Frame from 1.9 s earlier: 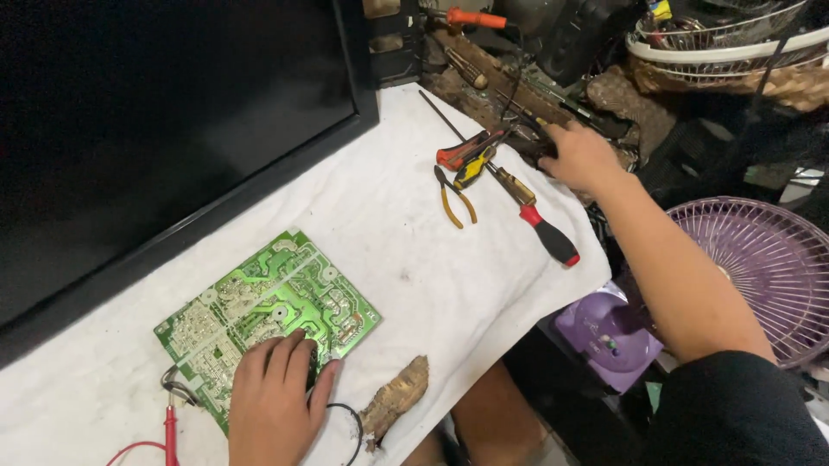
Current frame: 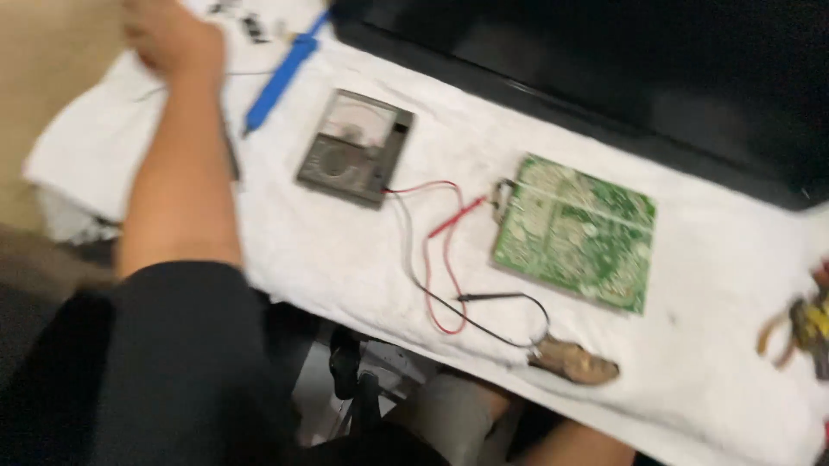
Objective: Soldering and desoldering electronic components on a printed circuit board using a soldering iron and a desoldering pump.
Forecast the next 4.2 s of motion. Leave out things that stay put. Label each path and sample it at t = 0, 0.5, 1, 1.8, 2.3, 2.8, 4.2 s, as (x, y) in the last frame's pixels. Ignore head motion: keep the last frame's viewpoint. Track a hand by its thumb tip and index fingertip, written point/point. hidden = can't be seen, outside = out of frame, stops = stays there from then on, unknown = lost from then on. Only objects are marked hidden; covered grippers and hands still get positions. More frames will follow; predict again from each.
orange soldering iron: hidden hidden (804, 266) (676, 229) (726, 242) (773, 280) (698, 264)
red and yellow solder spool: hidden hidden hidden (627, 246) (643, 238) (596, 166) (585, 161)
green circuit board: (575, 233) (575, 233) (575, 233) (575, 233) (575, 233) (575, 233) (593, 225)

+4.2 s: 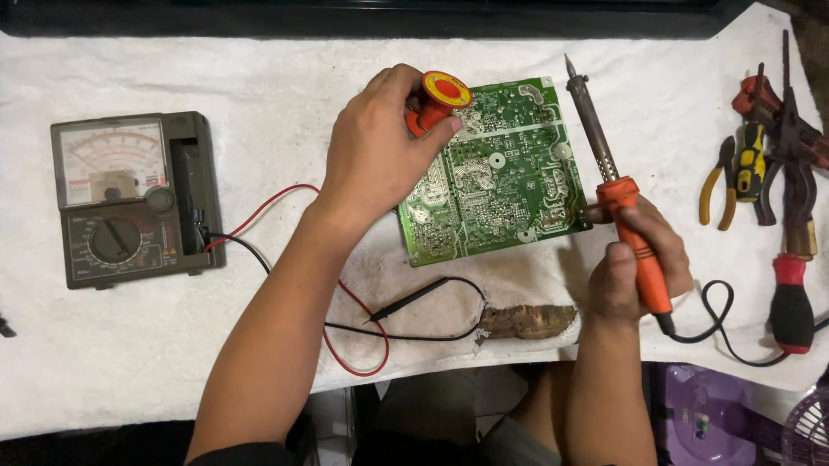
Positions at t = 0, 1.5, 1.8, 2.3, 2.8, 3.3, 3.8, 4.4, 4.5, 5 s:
orange soldering iron: (619, 201) (595, 233) (595, 233) (589, 235) (587, 236) (582, 242) stops
red and yellow solder spool: (438, 100) (461, 123) (462, 122) (463, 125) (467, 128) (468, 126) (469, 128) (404, 58) (381, 45) (383, 46)
left hand: (456, 125)/(427, 104) (466, 143)/(446, 114) (466, 145)/(447, 111) (468, 146)/(449, 109) (471, 151)/(453, 113) (463, 154)/(453, 114) (465, 156)/(455, 115) (425, 77)/(390, 52) (409, 62)/(370, 38) (408, 64)/(369, 44)
right hand: (617, 251)/(624, 216) (628, 245)/(621, 236) (627, 248)/(621, 236) (620, 250)/(615, 238) (618, 255)/(613, 242) (609, 260)/(605, 247) stops

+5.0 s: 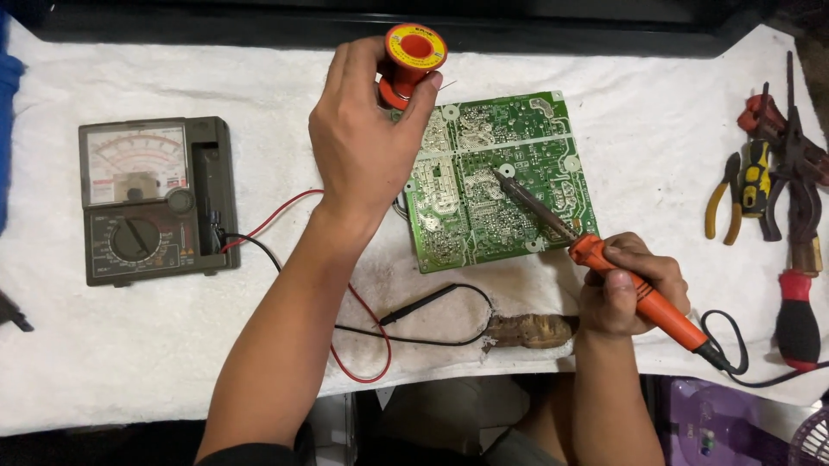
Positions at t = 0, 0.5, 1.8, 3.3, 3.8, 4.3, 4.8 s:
orange soldering iron: (592, 252) (617, 250) (628, 243) (598, 249) stops
red and yellow solder spool: (409, 61) (421, 68) (478, 122) (489, 138) (490, 138) (494, 141) (488, 132)
left hand: (432, 77)/(396, 59) (443, 84)/(407, 63) (482, 142)/(464, 113) (484, 165)/(478, 126) (484, 166)/(479, 126) (488, 169)/(483, 131) (485, 162)/(476, 121)
right hand: (622, 272)/(619, 260) (648, 273)/(645, 261) (666, 262)/(659, 253) (628, 266)/(620, 254) stops

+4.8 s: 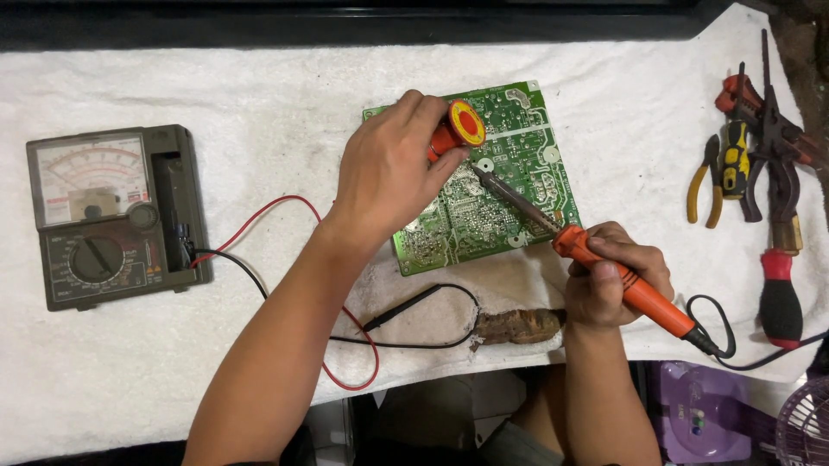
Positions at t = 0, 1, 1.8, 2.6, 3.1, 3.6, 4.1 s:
orange soldering iron: (576, 243) (562, 251) (565, 249) (601, 241) (608, 211) (625, 219) (579, 253)
red and yellow solder spool: (459, 128) (463, 134) (464, 138) (444, 109) (544, 204) (491, 168) (433, 142)
left hand: (457, 159)/(445, 117) (458, 163)/(448, 124) (459, 166)/(450, 125) (468, 132)/(436, 104) (571, 241)/(544, 196) (503, 207)/(488, 168) (447, 176)/(422, 145)
right hand: (606, 264)/(599, 249) (582, 276)/(578, 257) (590, 274)/(582, 254) (619, 274)/(625, 250) (576, 239)/(606, 234) (590, 246)/(614, 241) (611, 276)/(607, 257)

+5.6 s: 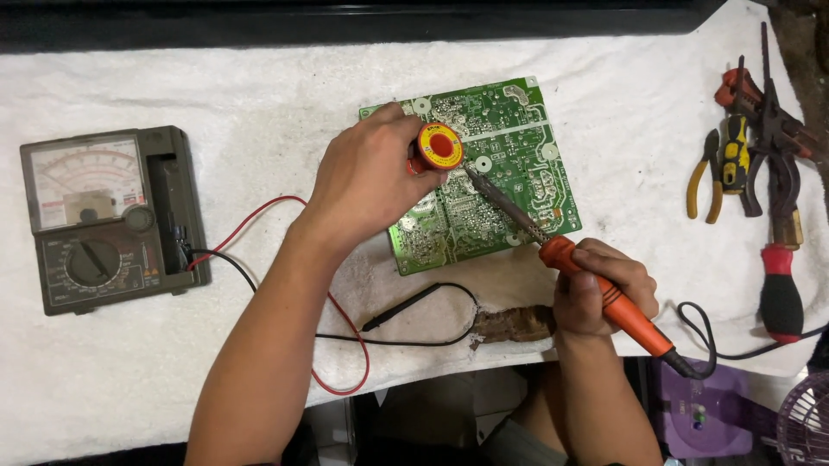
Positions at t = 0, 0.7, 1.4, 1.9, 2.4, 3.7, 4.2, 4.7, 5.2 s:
orange soldering iron: (562, 255) (561, 256) (562, 256) (581, 256) (589, 256) (562, 250) (557, 248) (565, 249) (563, 250)
red and yellow solder spool: (437, 148) (439, 150) (442, 151) (441, 146) (449, 156) (450, 146) (382, 93) (340, 86) (332, 94)
left hand: (446, 181)/(425, 148) (439, 188)/(422, 165) (440, 188)/(423, 163) (438, 185)/(421, 160) (444, 191)/(433, 163) (441, 169)/(432, 131) (391, 117)/(364, 70) (351, 113)/(315, 67) (394, 104)/(357, 41)
right hand: (591, 273)/(583, 257) (589, 276)/(583, 262) (588, 276)/(582, 262) (611, 283)/(603, 264) (626, 272)/(612, 258) (591, 275)/(586, 256) (585, 273)/(581, 255) (594, 272)/(589, 257) (593, 272)/(591, 257)

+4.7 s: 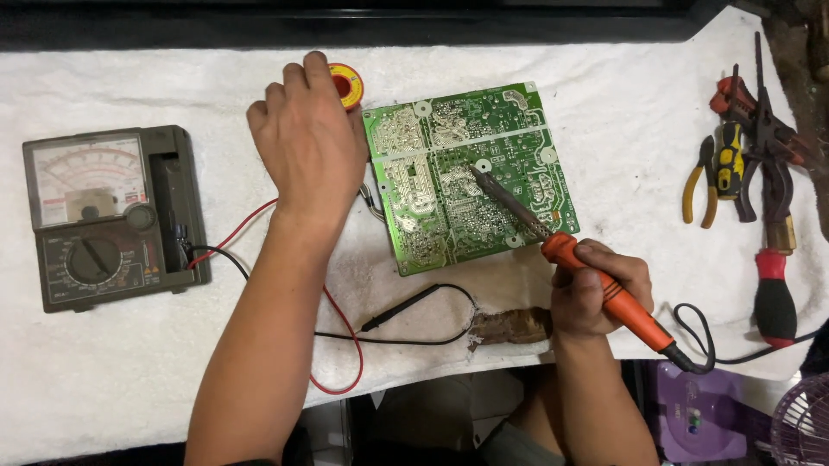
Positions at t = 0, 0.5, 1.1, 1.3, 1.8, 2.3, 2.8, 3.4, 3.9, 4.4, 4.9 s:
orange soldering iron: (563, 251) (562, 252) (563, 251) (565, 257) (652, 228) outside outside (581, 327) (596, 248) (574, 254) (566, 257)
red and yellow solder spool: (342, 88) (334, 96) (323, 106) stops
blue desoldering pump: hidden hidden hidden outside outside outside outside (404, 451) (347, 117) (412, 107) (417, 108)
left hand: (353, 114)/(318, 69) (396, 106)/(360, 44) (434, 153)/(413, 107) (436, 160)/(411, 102) outside outside outside outside/(401, 450) outside/(326, 19) (342, 31)/(391, 43) (324, 34)/(393, 41)
right hand: (592, 274)/(587, 259) (591, 274)/(589, 259) (587, 273)/(587, 254) (598, 273)/(595, 256) (645, 255)/(665, 233) outside outside (644, 393)/(592, 309) (619, 271)/(615, 247) (606, 281)/(598, 260) (593, 282)/(584, 261)

